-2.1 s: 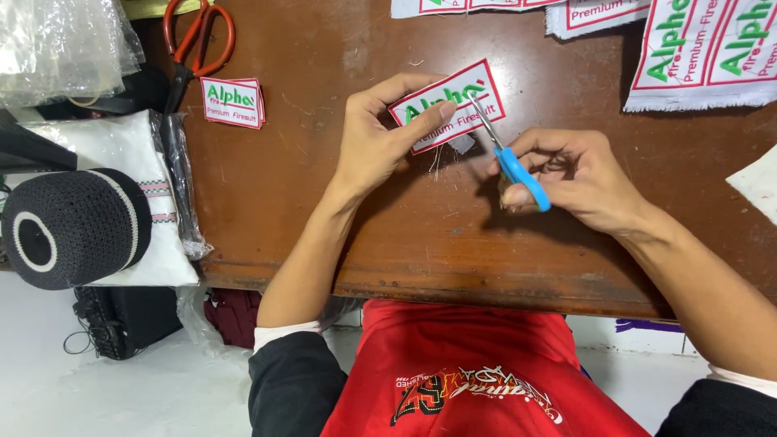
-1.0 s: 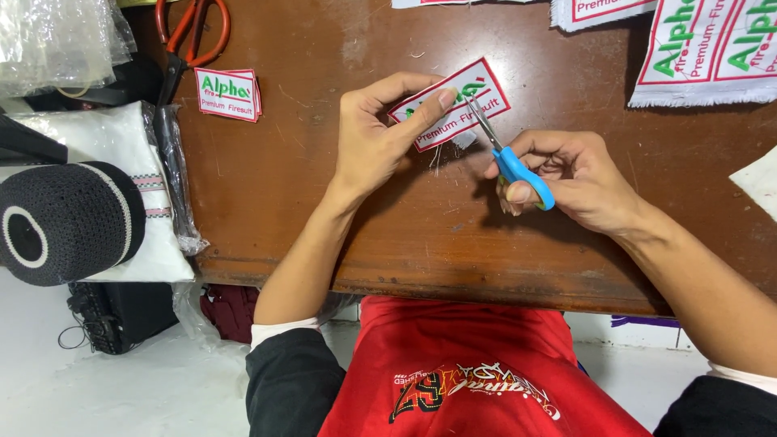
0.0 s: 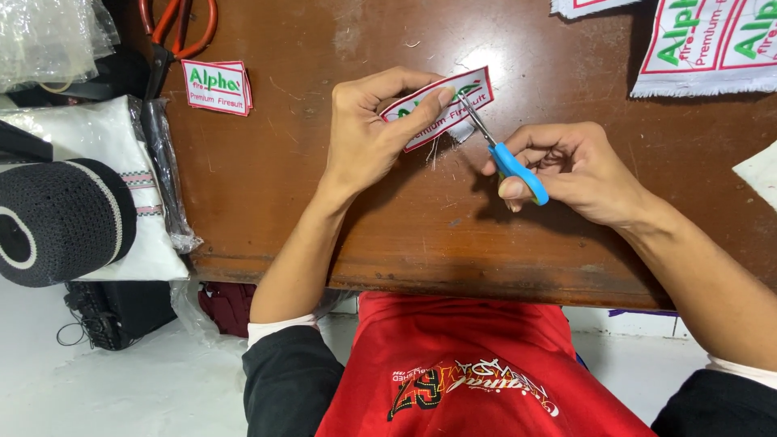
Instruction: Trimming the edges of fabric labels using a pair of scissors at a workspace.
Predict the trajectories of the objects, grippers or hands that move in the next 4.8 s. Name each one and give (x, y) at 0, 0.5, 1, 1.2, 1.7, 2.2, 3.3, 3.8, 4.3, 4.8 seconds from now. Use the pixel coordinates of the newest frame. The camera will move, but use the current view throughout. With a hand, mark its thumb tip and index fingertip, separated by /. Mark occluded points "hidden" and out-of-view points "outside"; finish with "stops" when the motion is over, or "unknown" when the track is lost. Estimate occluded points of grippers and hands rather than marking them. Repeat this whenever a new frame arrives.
Alpha fabric label with red border: (438, 109) (439, 108) (440, 104) (439, 98) (443, 102) (442, 103) (470, 116) (496, 127) stops
small blue-handled scissors: (498, 151) (496, 149) (501, 140) (503, 142) (498, 145) (497, 146) (573, 74) (558, 86) (550, 93) (557, 82)
left hand: (447, 94)/(447, 91) (447, 92)/(450, 91) (445, 86)/(449, 89) (439, 82)/(445, 83) (445, 89)/(452, 83) (446, 89)/(450, 81) (471, 104)/(476, 87) (504, 122)/(508, 109) (503, 129)/(498, 121) (495, 121)/(492, 112)
right hand: (503, 192)/(490, 172) (499, 192)/(487, 171) (500, 187)/(487, 150) (502, 189)/(490, 159) (501, 190)/(490, 167) (500, 188)/(488, 167) (525, 119)/(558, 80) (518, 135)/(556, 92) (511, 142)/(546, 96) (521, 129)/(554, 87)

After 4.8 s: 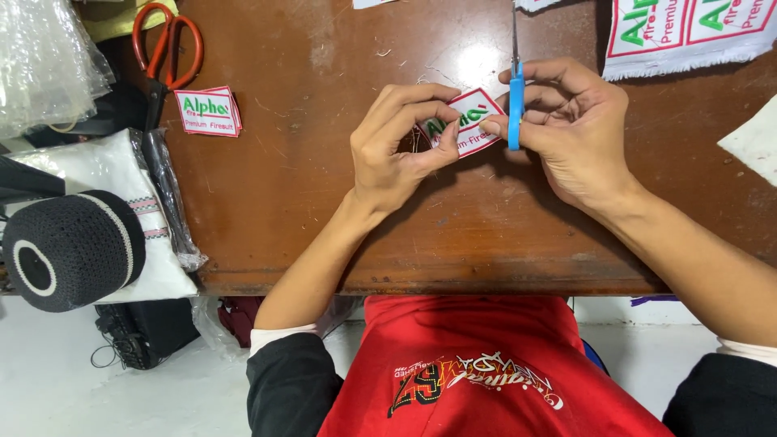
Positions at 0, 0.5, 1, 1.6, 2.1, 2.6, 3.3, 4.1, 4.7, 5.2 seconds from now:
Alpha fabric label with red border: (461, 125) (463, 126) (424, 88) (433, 93) (434, 93) (433, 92) (449, 100) (473, 110) (427, 109) (420, 114)
small blue-handled scissors: (516, 76) (526, 64) (471, 150) (468, 145) (467, 143) (466, 142) (532, 77) (534, 74) (480, 147) (478, 147)
left hand: (458, 121)/(452, 113) (444, 121)/(447, 112) (407, 93)/(402, 82) (415, 97)/(409, 86) (417, 99)/(410, 88) (417, 99)/(410, 91) (427, 110)/(424, 94) (433, 118)/(438, 85) (417, 105)/(410, 65) (416, 110)/(413, 78)
right hand: (488, 125)/(515, 81) (494, 121)/(515, 73) (478, 190)/(467, 178) (474, 182)/(462, 175) (474, 181)/(464, 174) (471, 182)/(463, 171) (492, 119)/(529, 87) (492, 114)/(531, 87) (483, 196)/(480, 174) (484, 193)/(478, 174)

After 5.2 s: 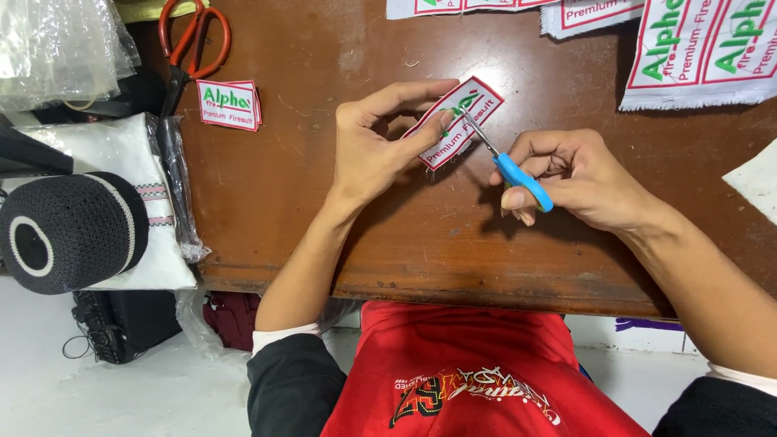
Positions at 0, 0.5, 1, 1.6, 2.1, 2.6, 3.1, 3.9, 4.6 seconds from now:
Alpha fabric label with red border: (453, 123) (448, 126) (456, 123) (492, 137) (452, 113) (452, 107) (451, 111) (459, 106) (461, 104)
small blue-handled scissors: (503, 160) (500, 162) (511, 146) (560, 93) (530, 138) (492, 162) (491, 161) (489, 158) (490, 154)
left hand: (449, 119)/(450, 88) (446, 117)/(446, 81) (448, 113)/(447, 76) (479, 143)/(485, 100) (446, 111)/(440, 79) (442, 109)/(437, 79) (447, 115)/(440, 83) (445, 107)/(439, 77) (446, 106)/(433, 67)
right hand: (505, 205)/(499, 186) (501, 210)/(502, 191) (509, 196)/(504, 167) (520, 134)/(560, 107) (508, 194)/(529, 156) (491, 209)/(491, 189) (490, 208)/(493, 188) (485, 206)/(479, 174) (479, 198)/(480, 164)

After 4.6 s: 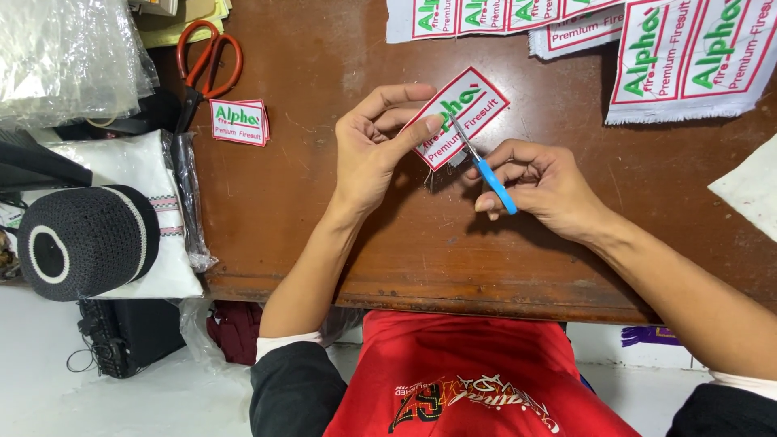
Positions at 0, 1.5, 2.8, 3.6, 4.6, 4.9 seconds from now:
Alpha fabric label with red border: (454, 119) (451, 120) (495, 135) (486, 139) (460, 120) (461, 120)
small blue-handled scissors: (483, 165) (475, 166) (536, 136) (539, 135) (501, 169) (500, 169)
left hand: (441, 121)/(429, 86) (436, 123)/(431, 93) (483, 145)/(482, 130) (475, 145)/(475, 139) (452, 131)/(448, 124) (453, 132)/(450, 123)
right hand: (474, 207)/(475, 175) (467, 205)/(477, 170) (502, 158)/(545, 124) (504, 156)/(545, 126) (502, 213)/(497, 198) (501, 216)/(498, 197)

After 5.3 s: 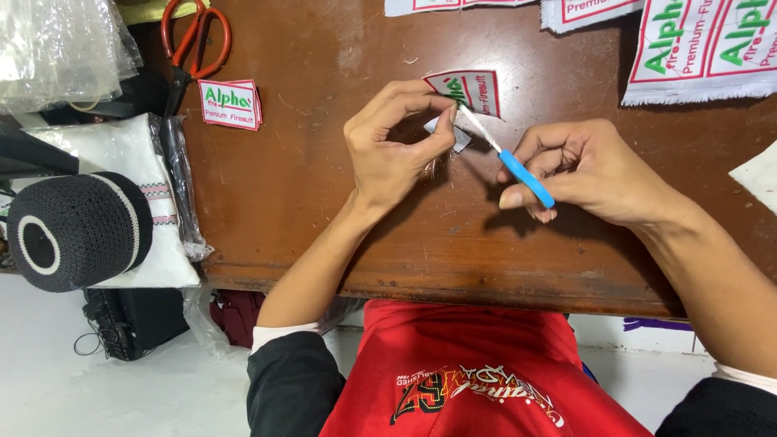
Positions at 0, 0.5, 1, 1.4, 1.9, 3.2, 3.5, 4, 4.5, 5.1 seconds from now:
Alpha fabric label with red border: (461, 97) (494, 106) (520, 96) (485, 99) (474, 94) (465, 104) (462, 104) (464, 113) (458, 132) (456, 133)
small blue-handled scissors: (506, 157) (560, 105) (596, 73) (556, 99) (524, 115) (519, 118) (521, 117) (518, 121) (512, 131) (511, 132)
left hand: (453, 110)/(448, 104) (480, 132)/(479, 124) (460, 147)/(473, 100) (461, 121)/(461, 105) (449, 110)/(451, 100) (445, 105)/(449, 106) (442, 103)/(445, 105) (445, 108)/(447, 113) (445, 121)/(441, 133) (444, 125)/(441, 134)
right hand: (508, 206)/(503, 185) (514, 140)/(559, 108) (538, 114)/(593, 89) (524, 130)/(567, 95) (530, 130)/(547, 97) (534, 121)/(538, 100) (535, 129)/(543, 99) (534, 124)/(538, 99) (533, 126)/(528, 109) (530, 125)/(527, 113)

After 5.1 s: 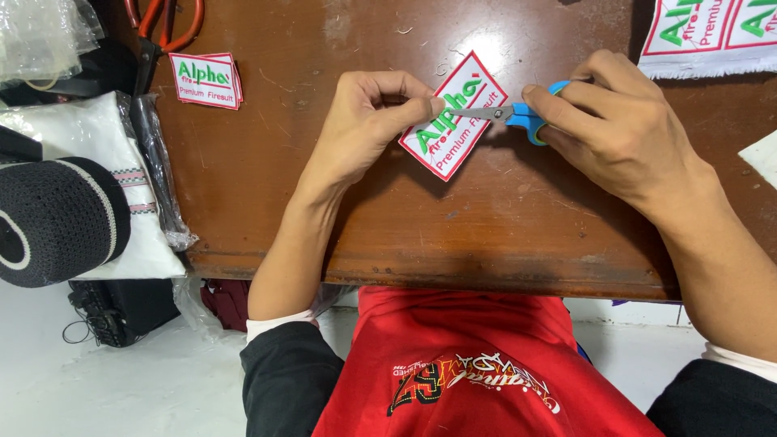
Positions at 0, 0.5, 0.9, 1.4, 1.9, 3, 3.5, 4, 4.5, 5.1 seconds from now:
Alpha fabric label with red border: (454, 117) (453, 115) (451, 115) (452, 112) (484, 135) (456, 67) (454, 62) (459, 61) (458, 57) (455, 65)
small blue-handled scissors: (512, 114) (513, 115) (511, 117) (536, 96) (537, 88) (505, 139) (498, 136) (499, 131) (492, 132) (488, 125)
left hand: (441, 107)/(438, 117) (440, 103)/(437, 114) (440, 105)/(437, 115) (439, 102)/(436, 112) (482, 110)/(451, 152) (453, 93)/(452, 60) (450, 90)/(450, 70) (451, 92)/(448, 70) (452, 88)/(456, 67) (449, 94)/(451, 76)
right hand: (533, 106)/(530, 93) (536, 108)/(532, 93) (533, 112)/(527, 96) (550, 108)/(548, 77) (502, 135)/(546, 101) (505, 196)/(499, 162) (497, 184)/(494, 163) (501, 179)/(504, 161) (489, 182)/(489, 150) (483, 161)/(493, 129)

